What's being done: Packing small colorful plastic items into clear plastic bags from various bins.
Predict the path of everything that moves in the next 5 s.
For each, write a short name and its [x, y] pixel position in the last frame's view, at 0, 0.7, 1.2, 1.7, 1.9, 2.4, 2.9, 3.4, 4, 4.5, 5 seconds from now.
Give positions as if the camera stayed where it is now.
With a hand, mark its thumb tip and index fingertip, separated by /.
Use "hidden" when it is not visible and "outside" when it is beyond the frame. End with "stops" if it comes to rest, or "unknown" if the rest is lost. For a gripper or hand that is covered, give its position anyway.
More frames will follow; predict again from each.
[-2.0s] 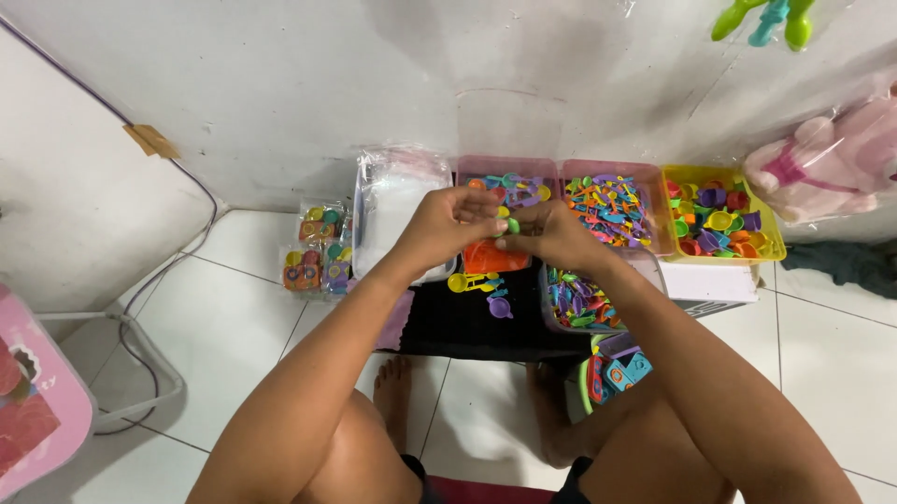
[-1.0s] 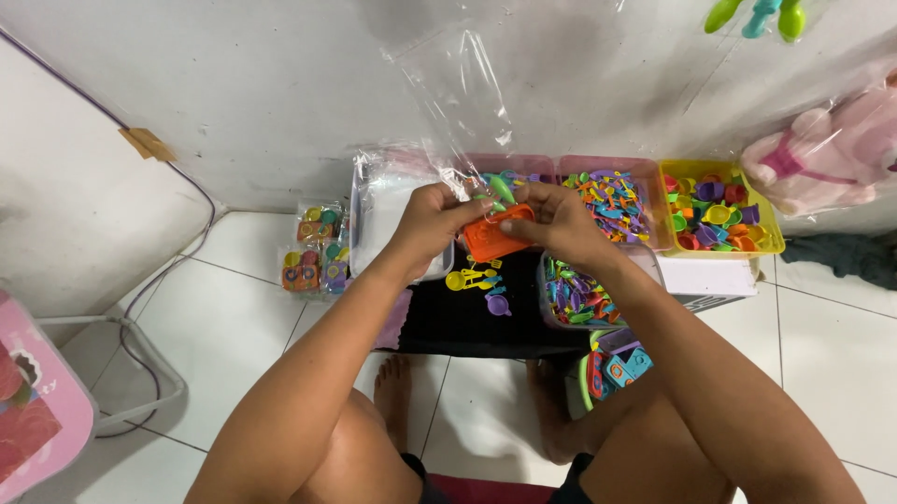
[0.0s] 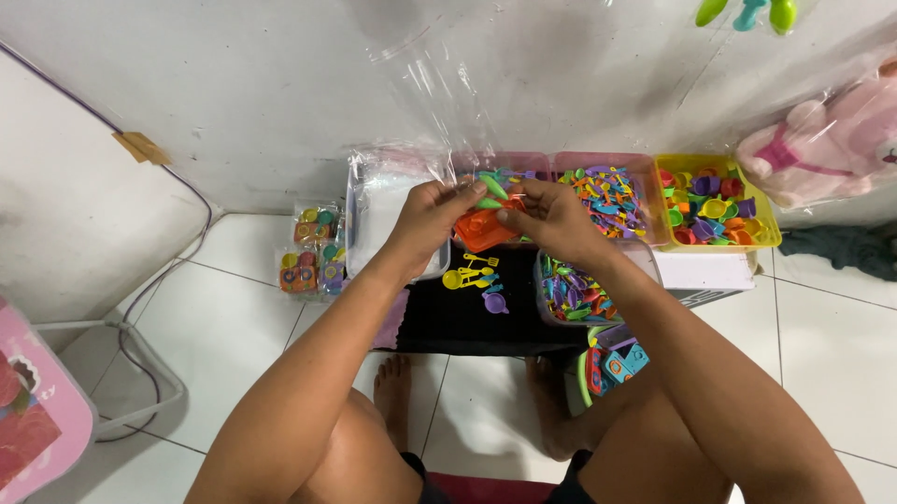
clear plastic bag with orange and green toys: [457, 151] [453, 148] [456, 150] [459, 147] [464, 147] [467, 133] [472, 135] [488, 140] [503, 141] [521, 133] [526, 132]
left hand: [494, 186]/[494, 194] [499, 181]/[494, 193] [497, 180]/[493, 188] [495, 186]/[493, 175] [491, 189]/[491, 179] [481, 171]/[480, 162] [482, 176]/[481, 170] [488, 186]/[493, 174] [486, 197]/[486, 176] [482, 207]/[483, 185] [482, 209]/[489, 187]
right hand: [492, 213]/[491, 201] [492, 220]/[488, 210] [492, 219]/[490, 210] [494, 213]/[491, 202] [495, 211]/[493, 201] [490, 223]/[488, 204] [495, 215]/[491, 200] [498, 199]/[494, 183] [497, 196]/[493, 189] [509, 174]/[505, 181] [511, 179]/[511, 184]

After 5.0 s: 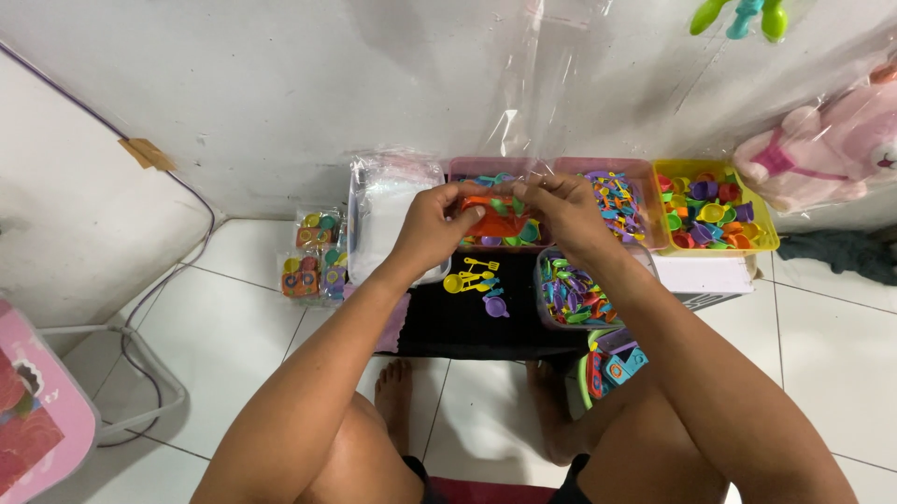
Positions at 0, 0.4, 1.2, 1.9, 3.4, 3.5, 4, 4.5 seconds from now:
clear plastic bag with orange and green toys: [524, 137] [528, 137] [513, 148] [484, 155] [473, 158] [477, 158] [498, 181] [515, 217]
small blue toy pieces: [492, 287] [492, 287] [492, 287] [492, 287] [529, 218] [544, 206] [590, 165] [603, 151]
left hand: [481, 212]/[488, 190] [482, 212]/[488, 192] [486, 211]/[492, 191] [454, 164]/[472, 158] [443, 172]/[458, 167] [446, 171]/[461, 167] [472, 188]/[486, 187] [494, 220]/[503, 220]
right hand: [510, 182]/[510, 188] [514, 181]/[518, 183] [504, 186]/[515, 191] [491, 224]/[496, 194] [534, 225]/[534, 221] [543, 215]/[545, 206] [592, 163]/[593, 143] [601, 153]/[608, 130]

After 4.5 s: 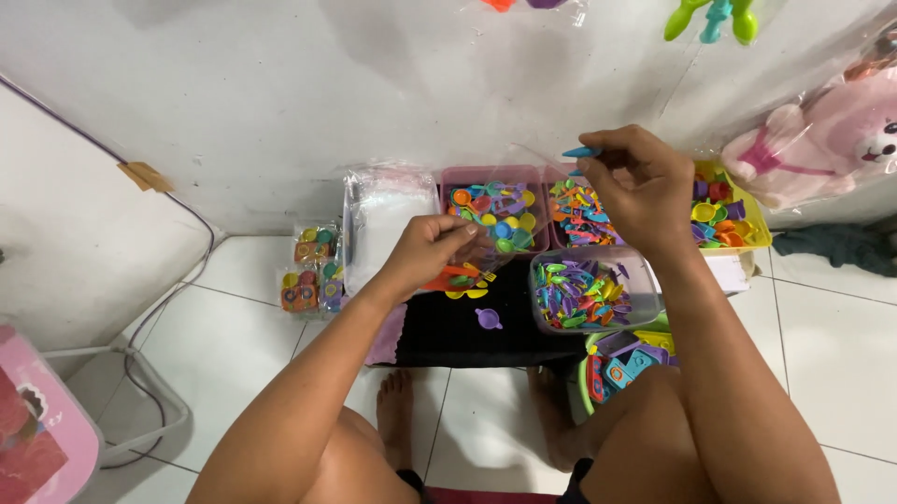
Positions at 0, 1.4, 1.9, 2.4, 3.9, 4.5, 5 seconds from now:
clear plastic bag with orange and green toys: [502, 224] [504, 227] [504, 225] [500, 212] [485, 166] [488, 153] [486, 155]
small blue toy pieces: [579, 158] [537, 181] [550, 176] [511, 203] [496, 222] [493, 212] [488, 213]
left hand: [480, 229]/[490, 228] [490, 232]/[500, 230] [487, 234]/[497, 231] [490, 224]/[498, 219] [483, 215]/[490, 200] [495, 237]/[495, 209] [494, 236]/[493, 218]
right hand: [581, 159]/[585, 136] [546, 185]/[540, 166] [565, 172]/[558, 164] [566, 147]/[584, 107] [504, 215]/[505, 193] [503, 208]/[508, 203] [498, 207]/[506, 211]

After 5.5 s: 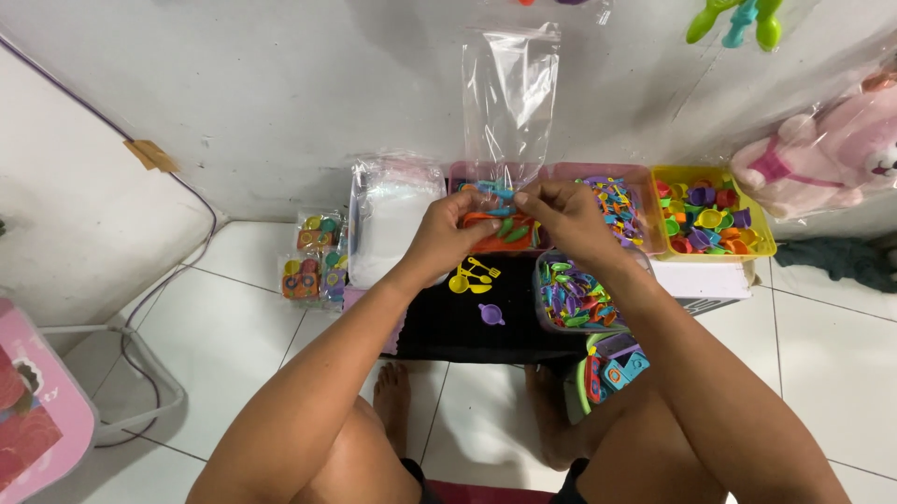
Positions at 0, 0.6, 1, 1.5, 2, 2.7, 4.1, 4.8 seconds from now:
clear plastic bag with orange and green toys: [506, 147] [514, 149] [528, 153] [519, 150] [508, 146] [502, 144] [523, 144] [520, 161]
left hand: [501, 225]/[500, 206] [498, 223]/[501, 200] [501, 224]/[502, 199] [501, 223]/[505, 201] [496, 217]/[504, 203] [501, 204]/[511, 195] [497, 193]/[508, 195] [486, 185]/[501, 206]
right hand: [517, 195]/[519, 208] [509, 210]/[510, 210] [509, 216]/[517, 205] [514, 188]/[515, 197] [517, 188]/[519, 198] [518, 192]/[518, 200] [521, 187]/[523, 192] [515, 195]/[515, 197]

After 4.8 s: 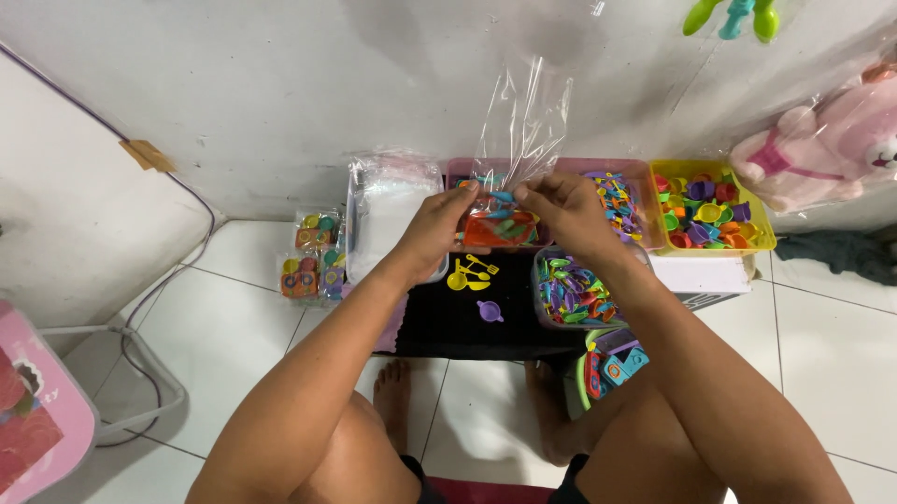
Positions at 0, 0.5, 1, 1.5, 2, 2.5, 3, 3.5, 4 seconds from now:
left hand: [481, 181]/[498, 202] [486, 176]/[500, 190] [484, 178]/[500, 185] [487, 183]/[501, 191] [489, 183]/[502, 197] [494, 182]/[502, 198] [498, 185]/[504, 190] stops

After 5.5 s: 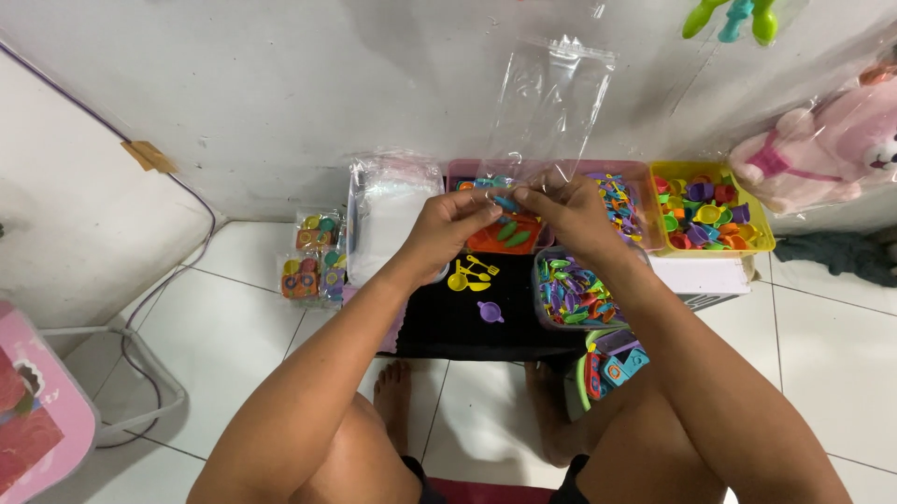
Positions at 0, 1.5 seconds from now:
right hand: [511, 192]/[517, 192] [563, 164]/[560, 160]

